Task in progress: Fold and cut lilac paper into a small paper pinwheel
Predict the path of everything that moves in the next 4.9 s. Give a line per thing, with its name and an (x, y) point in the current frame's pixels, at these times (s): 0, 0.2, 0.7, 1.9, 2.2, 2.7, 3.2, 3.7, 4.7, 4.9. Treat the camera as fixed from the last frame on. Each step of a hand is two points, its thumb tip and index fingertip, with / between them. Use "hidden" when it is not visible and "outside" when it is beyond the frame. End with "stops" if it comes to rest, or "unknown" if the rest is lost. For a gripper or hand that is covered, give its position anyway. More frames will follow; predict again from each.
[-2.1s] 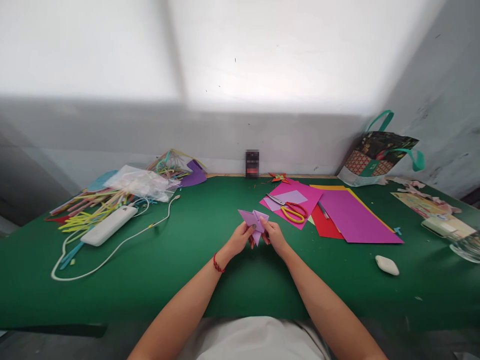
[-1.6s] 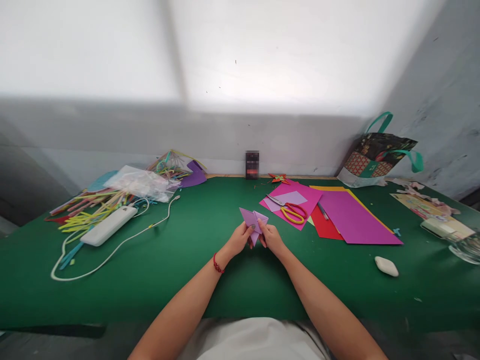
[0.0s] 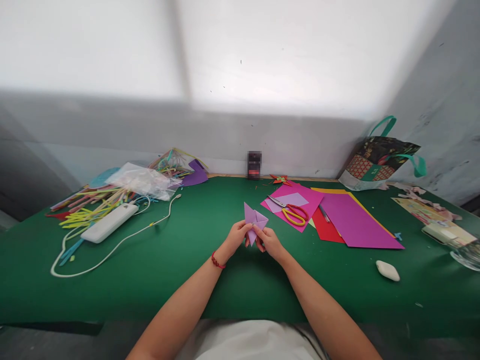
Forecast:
folded lilac paper: (254, 221) (254, 221) (253, 224) (251, 228) (252, 228) (250, 231) (254, 222) (253, 224) (254, 230) (254, 231)
right hand: (254, 225)/(254, 245) (254, 225)/(256, 246) (254, 226)/(256, 246) (252, 229)/(251, 249) (252, 230)/(254, 249) (251, 232)/(244, 249) (255, 225)/(251, 243) (255, 223)/(252, 243) (258, 222)/(260, 237) (258, 222)/(260, 238)

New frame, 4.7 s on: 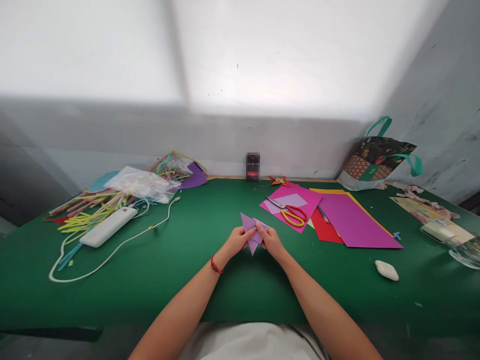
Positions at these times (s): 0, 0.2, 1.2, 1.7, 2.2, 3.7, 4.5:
left hand: (259, 228)/(250, 239) (258, 228)/(250, 239) (252, 223)/(262, 237) (257, 230)/(256, 236) (256, 224)/(252, 238) (259, 230)/(260, 240) (262, 232)/(260, 243)
right hand: (257, 224)/(260, 239) (257, 224)/(260, 240) (250, 235)/(257, 243) (256, 230)/(263, 242) (259, 219)/(261, 241) (257, 222)/(260, 229) (257, 222)/(260, 233)

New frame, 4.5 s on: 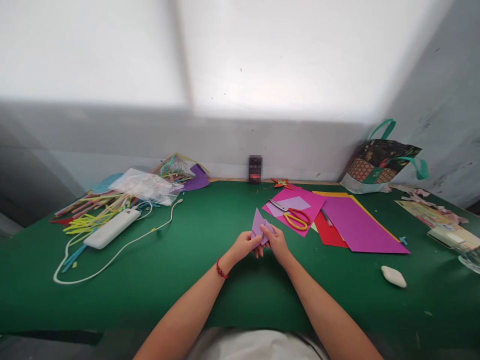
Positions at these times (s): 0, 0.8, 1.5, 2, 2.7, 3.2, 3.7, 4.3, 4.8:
folded lilac paper: (261, 228) (260, 228) (261, 229) (260, 230) (256, 239) (252, 244) stops
left hand: (265, 236)/(263, 247) (265, 237)/(260, 250) (268, 241)/(265, 253) (266, 239)/(261, 256) (255, 225)/(256, 226) (257, 228)/(259, 229) (257, 224)/(263, 229) (254, 223)/(261, 232) (254, 224)/(250, 239)
right hand: (260, 225)/(263, 236) (259, 226)/(264, 237) (262, 224)/(266, 236) (260, 225)/(264, 236) (257, 231)/(258, 241) (254, 234)/(251, 239) (255, 231)/(254, 239) (253, 233)/(253, 241) (249, 240)/(254, 243)

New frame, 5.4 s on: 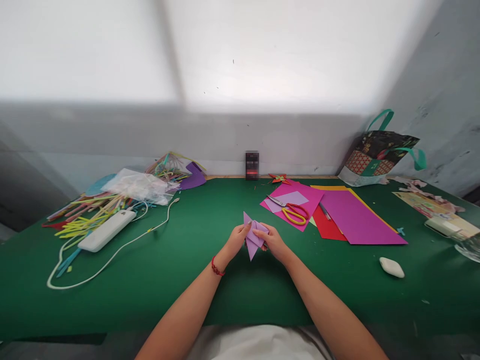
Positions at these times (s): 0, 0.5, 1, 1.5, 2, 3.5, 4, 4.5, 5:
folded lilac paper: (253, 235) (253, 237) (251, 243) (248, 232) (252, 228) (268, 220) (266, 208) (267, 204) (259, 216)
left hand: (252, 221)/(255, 236) (256, 225)/(259, 238) (258, 229)/(256, 236) (250, 219)/(246, 230) (253, 221)/(249, 232) (257, 232)/(266, 236) unknown
right hand: (252, 230)/(255, 235) (253, 231)/(254, 236) (250, 238)/(249, 240) (247, 237)/(248, 236) (252, 231)/(252, 232) (265, 213)/(259, 218) (264, 207)/(267, 205) (263, 209)/(264, 210) (262, 211)/(259, 213)

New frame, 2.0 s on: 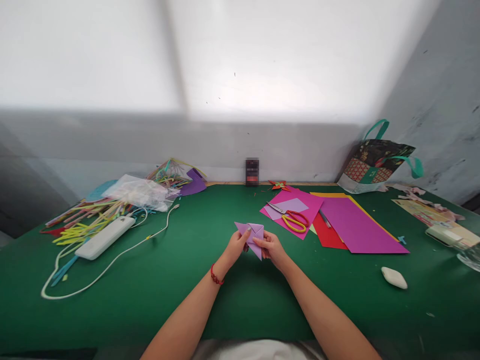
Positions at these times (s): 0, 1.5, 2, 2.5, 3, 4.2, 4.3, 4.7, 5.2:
folded lilac paper: (252, 236) (268, 228) (266, 215) (267, 212) (260, 224) (268, 232) (267, 233) (259, 227) (257, 230)
left hand: (253, 229)/(250, 240) (258, 240)/(267, 244) unknown
right hand: (252, 239)/(253, 240) (266, 221)/(260, 226) (264, 215)/(268, 213) (263, 216)/(264, 217) (263, 218)/(260, 221) (265, 217)/(270, 229) (264, 218)/(270, 230) unknown

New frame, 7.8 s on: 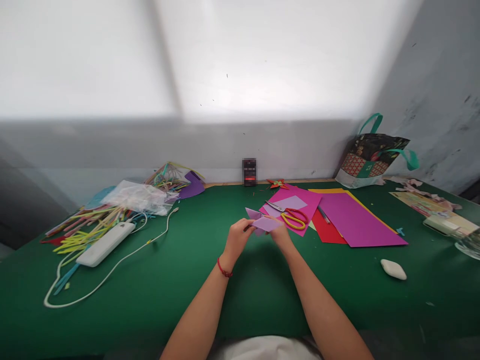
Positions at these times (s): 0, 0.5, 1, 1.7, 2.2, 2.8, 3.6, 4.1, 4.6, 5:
folded lilac paper: (263, 221) (261, 222) (261, 216) (258, 221) (255, 229) (257, 243) (253, 227) (255, 224) (256, 230) (257, 238)
left hand: (255, 227)/(258, 224) (252, 223)/(252, 217) (251, 221)/(250, 224) (253, 223)/(253, 221) (254, 223)/(256, 221) (261, 227)/(254, 237) (252, 220)/(248, 228) (256, 223)/(252, 229) (253, 232)/(253, 233) (257, 235)/(256, 236)
right hand: (260, 223)/(258, 220) (264, 227)/(260, 215) (262, 218)/(256, 220) (257, 226)/(259, 224) (256, 234)/(255, 227) (260, 248)/(259, 246) (260, 237)/(254, 219) (255, 228)/(257, 222) (254, 239)/(250, 218) (257, 251)/(249, 219)

